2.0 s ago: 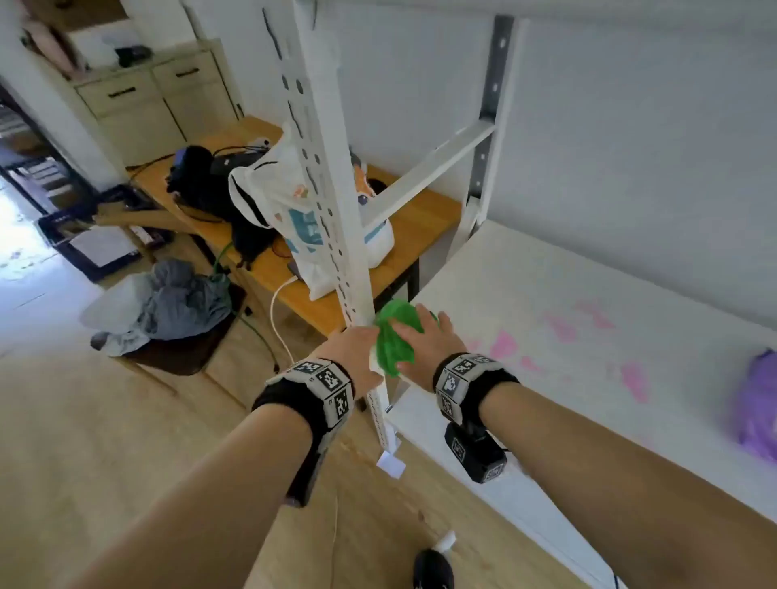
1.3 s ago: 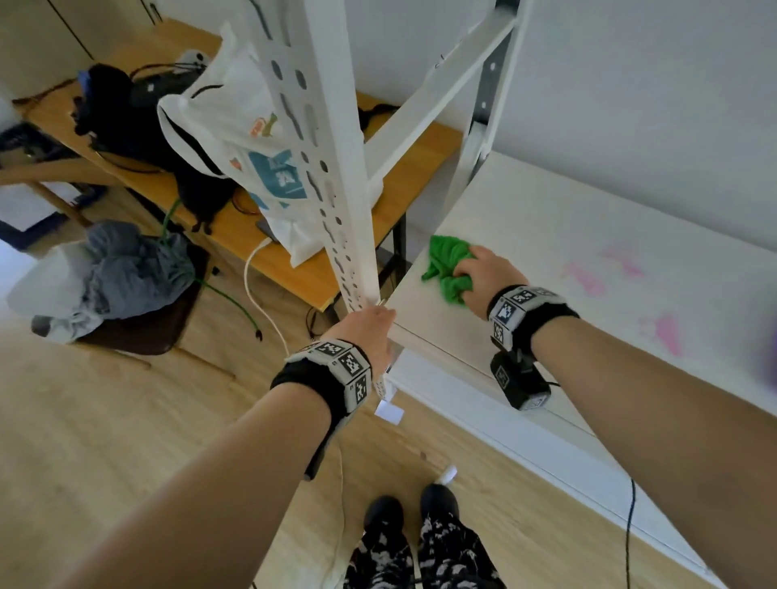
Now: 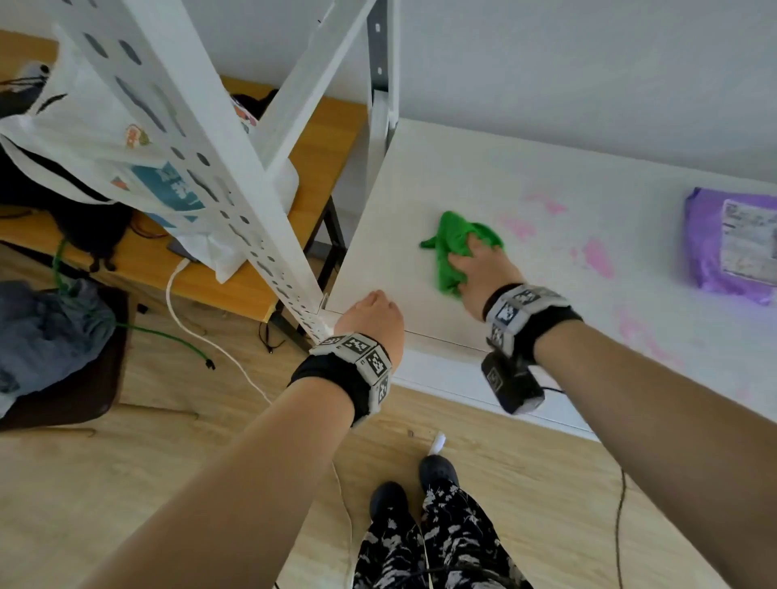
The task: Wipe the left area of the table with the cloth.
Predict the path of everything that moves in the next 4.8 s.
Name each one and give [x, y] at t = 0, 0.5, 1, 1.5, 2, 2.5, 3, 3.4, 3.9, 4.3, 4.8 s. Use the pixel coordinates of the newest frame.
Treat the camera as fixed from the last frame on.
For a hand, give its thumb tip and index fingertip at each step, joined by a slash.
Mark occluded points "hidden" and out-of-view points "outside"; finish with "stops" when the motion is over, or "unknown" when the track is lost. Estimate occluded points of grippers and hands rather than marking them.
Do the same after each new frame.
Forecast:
green cloth: [460, 249] [507, 253] [512, 277] [496, 319] [463, 320] [520, 328] [622, 336] [693, 326] [652, 309] [582, 297] [515, 246]
left hand: [395, 328]/[388, 302] [388, 325]/[384, 309] [387, 326]/[386, 307] [385, 345]/[392, 314] [393, 355]/[398, 321] [470, 358]/[470, 336] [544, 363]/[536, 332] [549, 357]/[535, 312] [552, 355]/[536, 324] [509, 321]/[480, 282] [488, 294]/[449, 245]
right hand: [461, 284]/[445, 252] [502, 288]/[494, 253] [517, 313]/[501, 279] [518, 369]/[483, 331] [486, 374]/[450, 336] [524, 380]/[502, 345] [605, 388]/[586, 347] [665, 369]/[648, 327] [632, 344]/[621, 308] [577, 331]/[563, 294] [512, 282]/[492, 252]

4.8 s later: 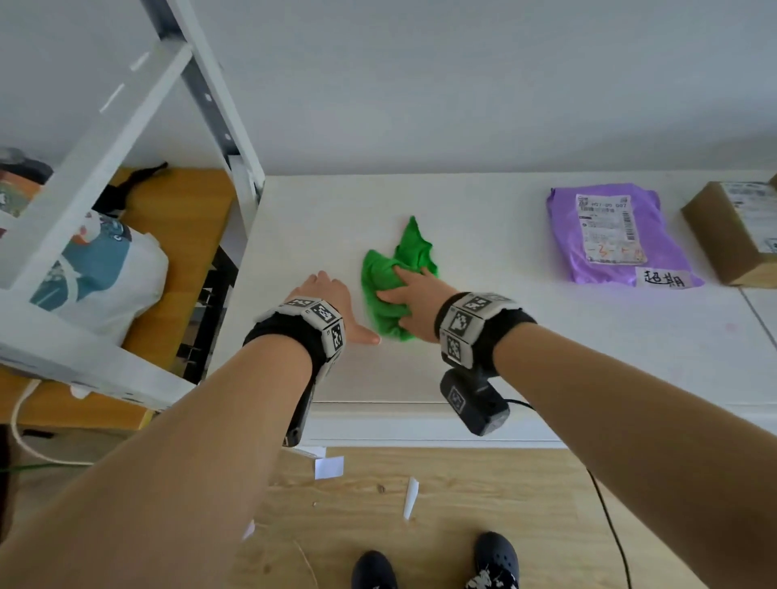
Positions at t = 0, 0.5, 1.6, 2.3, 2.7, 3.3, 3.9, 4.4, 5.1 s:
green cloth: [397, 279] [402, 226] [349, 222] [310, 195] [273, 208] [321, 279] [398, 296] [418, 247] [417, 327]
left hand: [379, 336]/[334, 293] [360, 336]/[318, 310] [324, 335]/[294, 284] [306, 323]/[259, 302] unknown
right hand: [402, 317]/[379, 290] [399, 255]/[383, 227] [364, 238]/[341, 219] [319, 208]/[301, 188] [282, 228]/[260, 213] [336, 305]/[305, 292] [409, 325]/[376, 299] [414, 282]/[391, 252] [427, 372]/[393, 337]

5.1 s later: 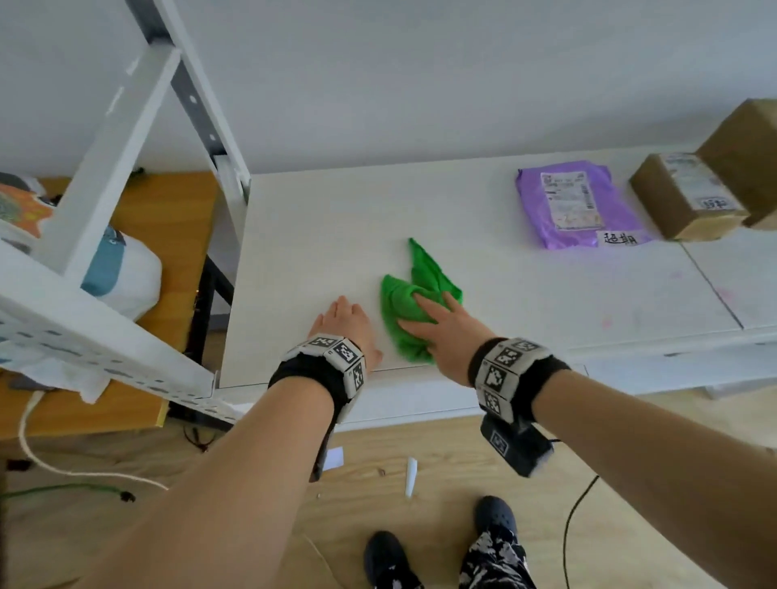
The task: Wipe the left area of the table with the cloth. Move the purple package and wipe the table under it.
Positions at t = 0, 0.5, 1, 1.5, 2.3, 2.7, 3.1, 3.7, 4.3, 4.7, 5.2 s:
green cloth: [416, 301] [524, 284] [587, 290] [587, 290] [587, 290] [587, 290] [580, 276] [532, 239] [513, 225] [555, 202] [527, 194]
purple mailer package: [577, 206] [577, 206] [577, 206] [570, 199] [382, 227] [386, 234] stops
left hand: [380, 349]/[353, 303] [471, 326]/[446, 290] [543, 255]/[529, 242] [556, 237]/[554, 226] [360, 275]/[369, 269] [371, 279]/[361, 261] [489, 283]/[477, 250] [540, 328]/[476, 283] [536, 334]/[475, 274] [540, 288]/[488, 277] [538, 274]/[475, 257]
right hand: [430, 340]/[395, 312] [532, 323]/[500, 292] [601, 282]/[580, 259] [601, 219]/[603, 229] [414, 258]/[409, 249] [434, 263]/[432, 232] [568, 316]/[537, 277] [532, 268]/[495, 256] [514, 248]/[484, 230] [550, 218]/[523, 203] unknown

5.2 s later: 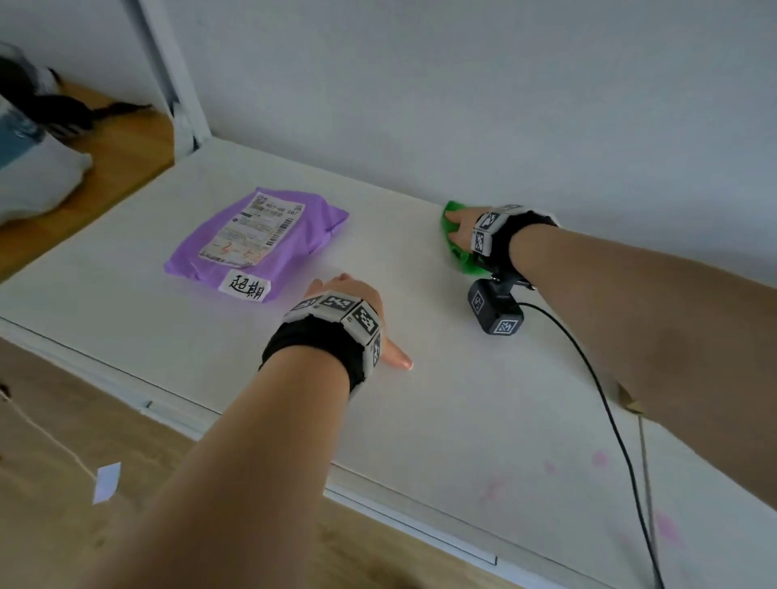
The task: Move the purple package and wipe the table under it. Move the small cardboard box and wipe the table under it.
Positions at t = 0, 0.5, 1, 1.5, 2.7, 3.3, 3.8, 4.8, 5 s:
green cloth: [461, 261] [433, 239] [405, 241] [497, 251] [432, 287] [473, 361] [548, 435] [629, 513] [629, 513]
small cardboard box: [630, 400] [630, 400] [630, 400] [630, 400] [630, 400] [630, 400] [630, 400] [630, 400] outside
left hand: [409, 359]/[358, 305] [406, 368]/[358, 302] [406, 366]/[359, 286] [403, 368]/[359, 281] [363, 425]/[327, 330] [341, 495]/[332, 372] [349, 502]/[332, 394] [623, 401]/[596, 369] [673, 399]/[654, 377]

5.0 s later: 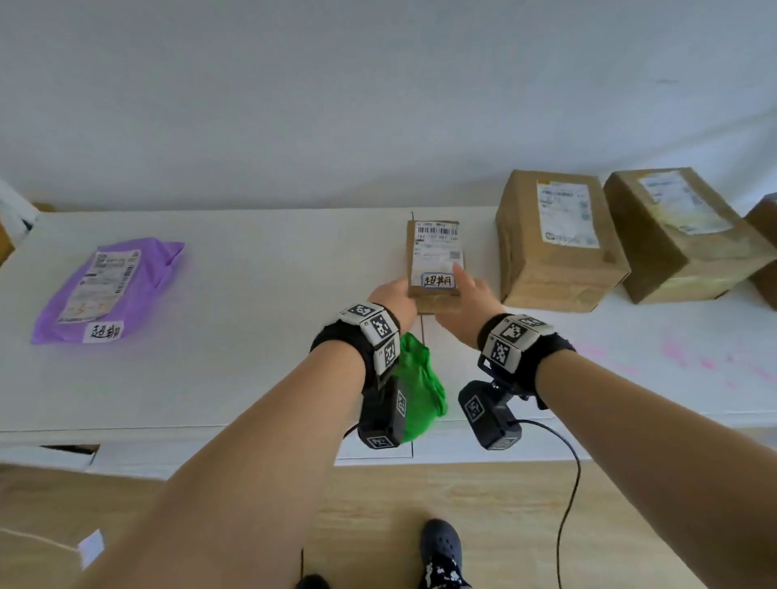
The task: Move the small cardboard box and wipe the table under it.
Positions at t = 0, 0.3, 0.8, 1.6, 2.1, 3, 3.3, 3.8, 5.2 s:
green cloth: [416, 386] [416, 386] [416, 386] [384, 345] [401, 304] [392, 216] [364, 268] [379, 238] [445, 370]
small cardboard box: [435, 264] [395, 258] [244, 280] stops
left hand: [407, 298]/[409, 288] [364, 289]/[372, 273] [198, 320]/[215, 305] [332, 340]/[339, 319] [359, 341]/[341, 317] [378, 344]/[339, 288] [380, 344]/[342, 303] [378, 346]/[339, 288] [314, 386]/[320, 366]
right hand: [440, 309]/[452, 266] [402, 316]/[403, 266] [241, 341]/[251, 283] [410, 397]/[368, 345] [416, 335]/[382, 312] [394, 213]/[389, 200] [385, 278]/[346, 276] [390, 249]/[362, 228] [471, 409]/[435, 368]

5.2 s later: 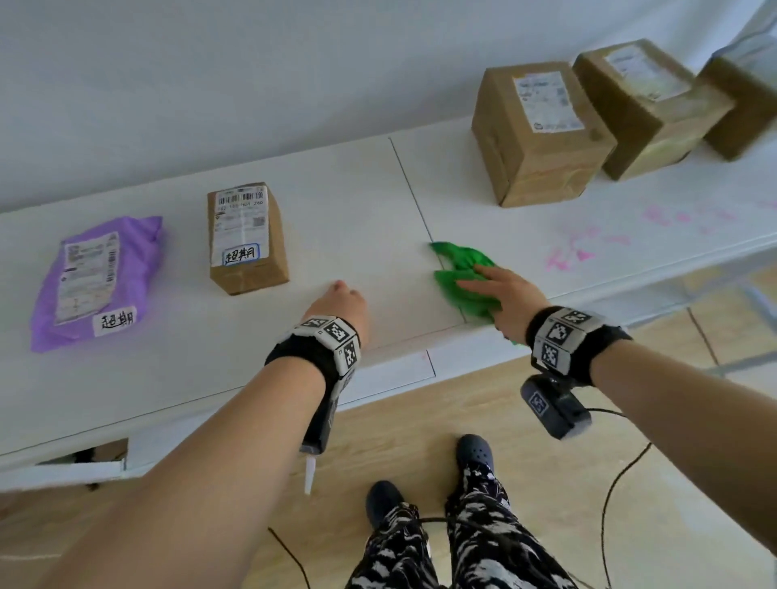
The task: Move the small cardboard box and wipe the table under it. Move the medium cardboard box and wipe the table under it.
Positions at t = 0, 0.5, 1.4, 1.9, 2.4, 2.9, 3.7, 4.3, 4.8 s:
green cloth: [465, 279] [457, 297] [531, 291] [531, 291] [531, 291] [495, 265] [489, 226] [487, 126] [444, 169]
medium cardboard box: [540, 131] [540, 131] [540, 131] [525, 117] [402, 183] [399, 190] [405, 192] stops
left hand: [350, 321]/[347, 303] [375, 321]/[374, 304] [522, 192]/[495, 172] [534, 164]/[499, 147] [410, 232]/[380, 218] [476, 236]/[460, 191] [516, 254]/[471, 234] [526, 256]/[472, 249] [527, 255]/[488, 256]
right hand: [500, 304]/[458, 277] [495, 321]/[451, 297] [595, 182]/[591, 142] [573, 168]/[575, 107] [458, 237]/[446, 169] [523, 292]/[500, 258] [544, 229]/[498, 228] [515, 128]/[480, 109] [479, 171]/[446, 170]

